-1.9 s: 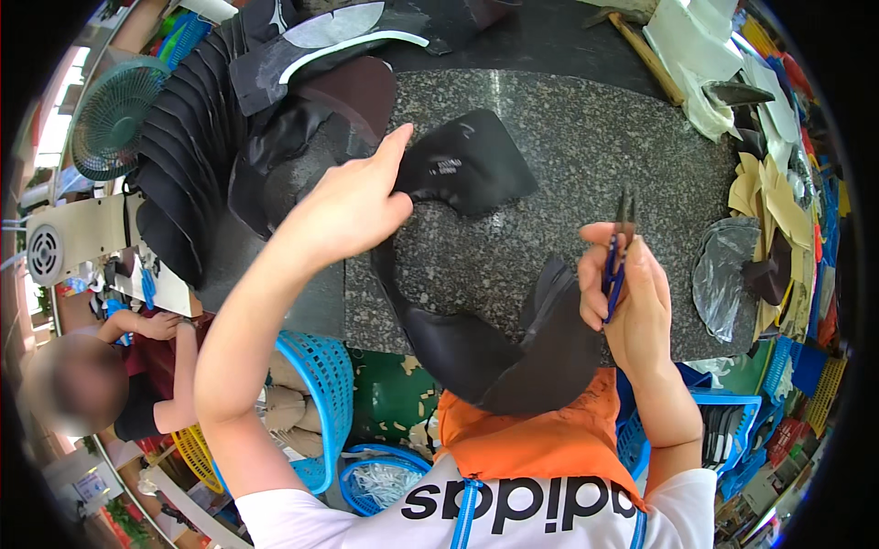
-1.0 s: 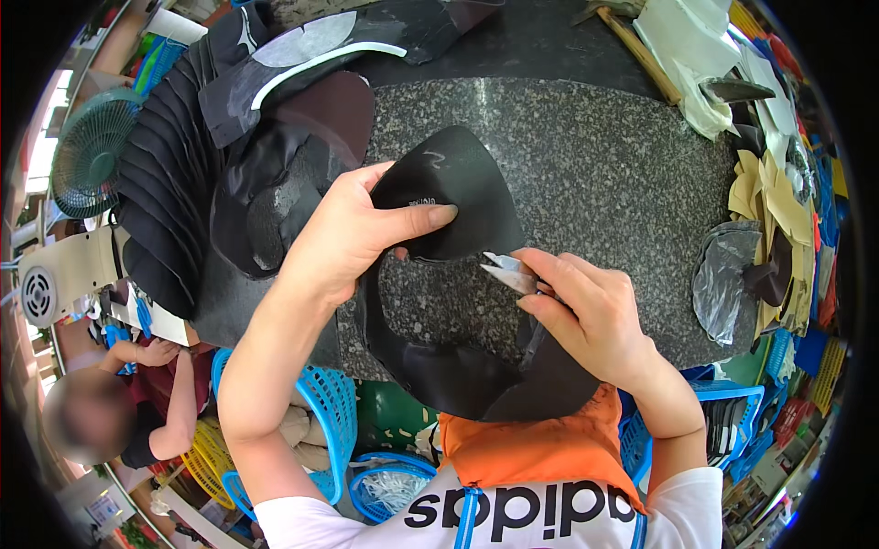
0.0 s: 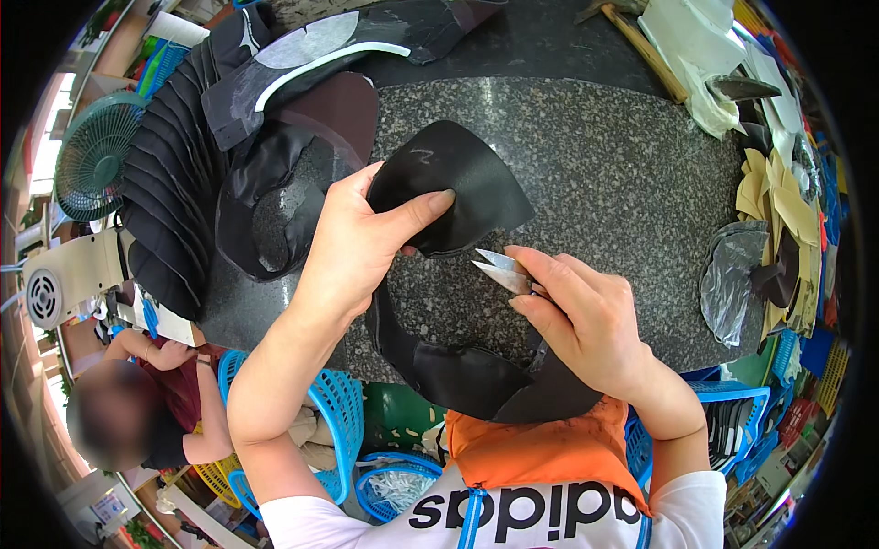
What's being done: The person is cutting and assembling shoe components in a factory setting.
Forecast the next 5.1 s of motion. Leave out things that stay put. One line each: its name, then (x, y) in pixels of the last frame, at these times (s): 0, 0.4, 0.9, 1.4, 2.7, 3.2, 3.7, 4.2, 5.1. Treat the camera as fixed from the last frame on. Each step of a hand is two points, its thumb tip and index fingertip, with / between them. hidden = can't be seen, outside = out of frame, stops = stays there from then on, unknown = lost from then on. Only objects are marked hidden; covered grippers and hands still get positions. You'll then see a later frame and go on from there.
blue-handled thread snips: (511, 274) (513, 260) (513, 257) (506, 222) (512, 218) (495, 222) (489, 215) (496, 219) (578, 95)
black shoe upper with dark brown toe: (460, 376) (463, 375) (462, 377) (483, 389) (478, 372) (474, 366) (469, 365) (469, 366) (483, 389)
left hand: (450, 196)/(441, 182) (441, 197)/(434, 179) (448, 204)/(441, 185) (430, 186)/(441, 132) (465, 199)/(450, 194) (447, 203)/(433, 190) (448, 198)/(433, 184) (453, 197)/(432, 187) (438, 225)/(446, 202)
right hand: (511, 305)/(515, 250) (513, 292)/(520, 241) (519, 289)/(525, 234) (514, 241)/(523, 209) (526, 235)/(528, 214) (511, 234)/(523, 214) (501, 227)/(518, 226) (506, 232)/(519, 223) (569, 47)/(557, 5)

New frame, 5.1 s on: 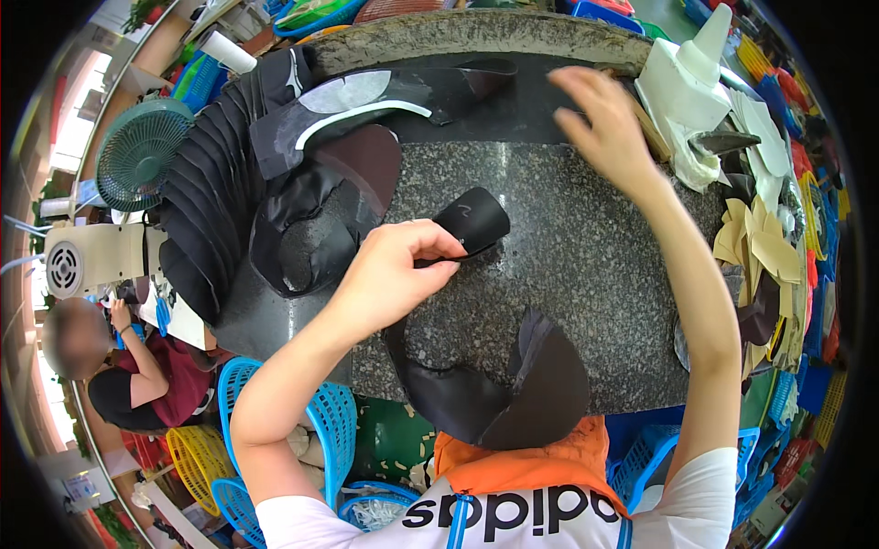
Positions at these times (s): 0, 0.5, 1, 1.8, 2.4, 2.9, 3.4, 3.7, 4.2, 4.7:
blue-handled thread snips: (569, 160) (605, 108) stops
black shoe upper with dark brown toe: (464, 395) (462, 410) (461, 409) (270, 325) stops
shoe upper with maroon toe and white strip: (371, 102) (371, 102) (371, 102) (373, 88) (495, 268) (480, 278) (463, 302) (492, 316) (517, 332) (513, 334)
left hand: (441, 265)/(450, 247) (443, 274)/(440, 255) (430, 294)/(410, 220) (230, 317)/(198, 306) (397, 311)/(401, 276) (379, 330)/(373, 292) (352, 353)/(343, 306) (510, 404)/(533, 374) (558, 385)/(565, 365) (562, 388)/(566, 368)
right hand: (566, 112)/(557, 74) (454, 256)/(459, 226) (489, 251)/(481, 230) (491, 63)/(497, 45) (493, 333)/(478, 332) (494, 464)/(477, 441) (511, 236)/(515, 201) (541, 281)/(551, 264) (548, 299)/(559, 287) (579, 376)/(570, 349)

